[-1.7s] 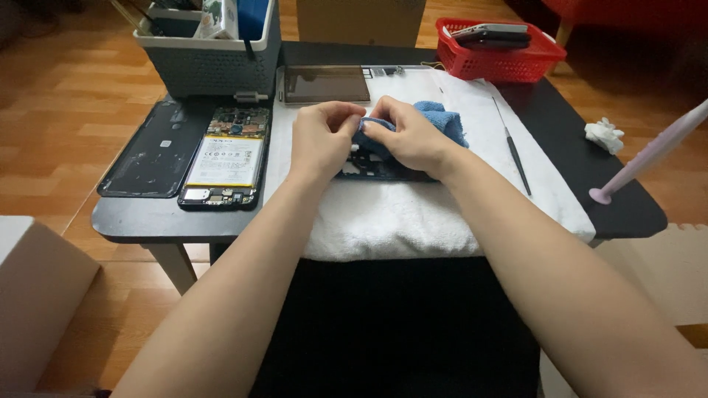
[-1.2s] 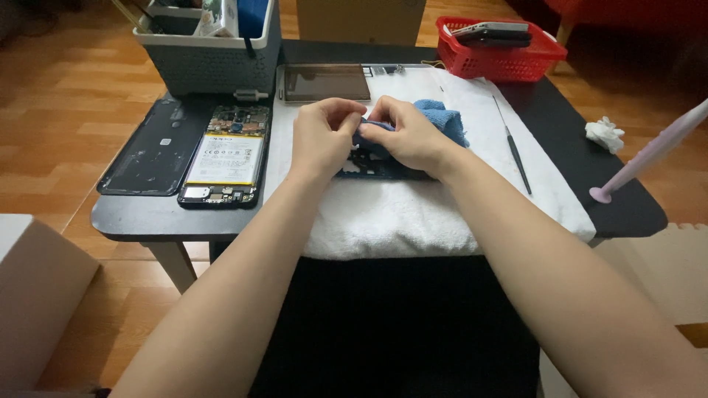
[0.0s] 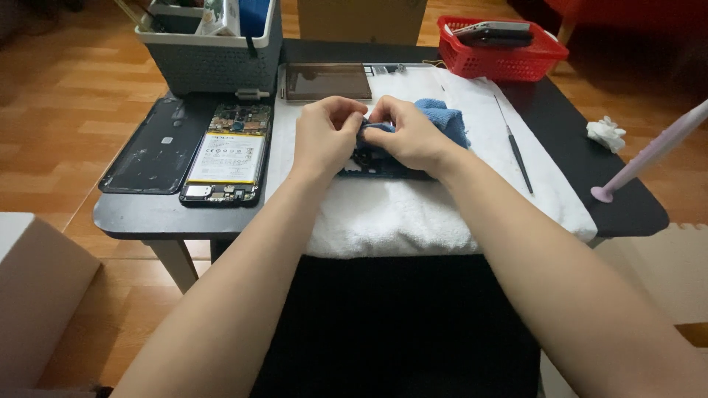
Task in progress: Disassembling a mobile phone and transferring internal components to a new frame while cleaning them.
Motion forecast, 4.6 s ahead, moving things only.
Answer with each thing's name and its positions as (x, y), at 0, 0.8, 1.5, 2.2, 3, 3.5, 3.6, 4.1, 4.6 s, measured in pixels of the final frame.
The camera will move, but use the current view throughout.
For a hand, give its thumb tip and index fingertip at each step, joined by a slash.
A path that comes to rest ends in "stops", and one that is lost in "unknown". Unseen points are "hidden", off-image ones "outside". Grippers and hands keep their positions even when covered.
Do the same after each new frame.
blue cleaning cloth: (435, 122) (438, 116) (436, 117) (433, 98) (531, 122) (568, 145) stops
black phone mid-frame: (391, 166) (391, 166) (391, 166) (391, 166) (391, 166) (391, 166) (391, 166) (397, 155) (403, 154)
small black phone component: (364, 121) (362, 119) (359, 116) (348, 110) (335, 103) (338, 99) (337, 99) (320, 109) (319, 129)
left hand: (358, 114)/(367, 106) (356, 111)/(364, 104) (348, 107)/(355, 98) (331, 97)/(332, 88) (346, 107)/(334, 78) (345, 105)/(340, 98) (344, 101)/(342, 98) (319, 101)/(319, 117) (315, 126)/(319, 122)
right hand: (355, 130)/(368, 126) (358, 128)/(369, 129) (361, 119)/(364, 121) (438, 105)/(435, 96) (527, 70)/(566, 36) (511, 66)/(531, 35) (448, 98)/(457, 65) (361, 172)/(378, 116) (359, 170)/(376, 119)

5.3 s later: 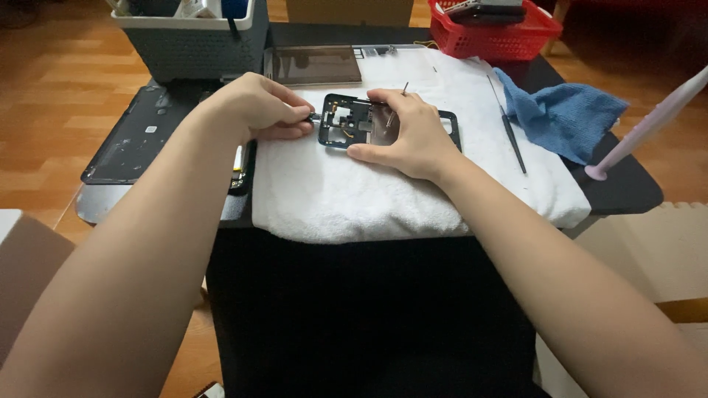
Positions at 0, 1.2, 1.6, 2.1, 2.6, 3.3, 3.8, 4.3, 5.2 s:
left hand: (310, 112)/(313, 113) (287, 77)/(321, 114) (290, 71)/(324, 117) (321, 115)/(322, 107) stops
right hand: (351, 152)/(367, 95) (348, 147)/(375, 91) stops

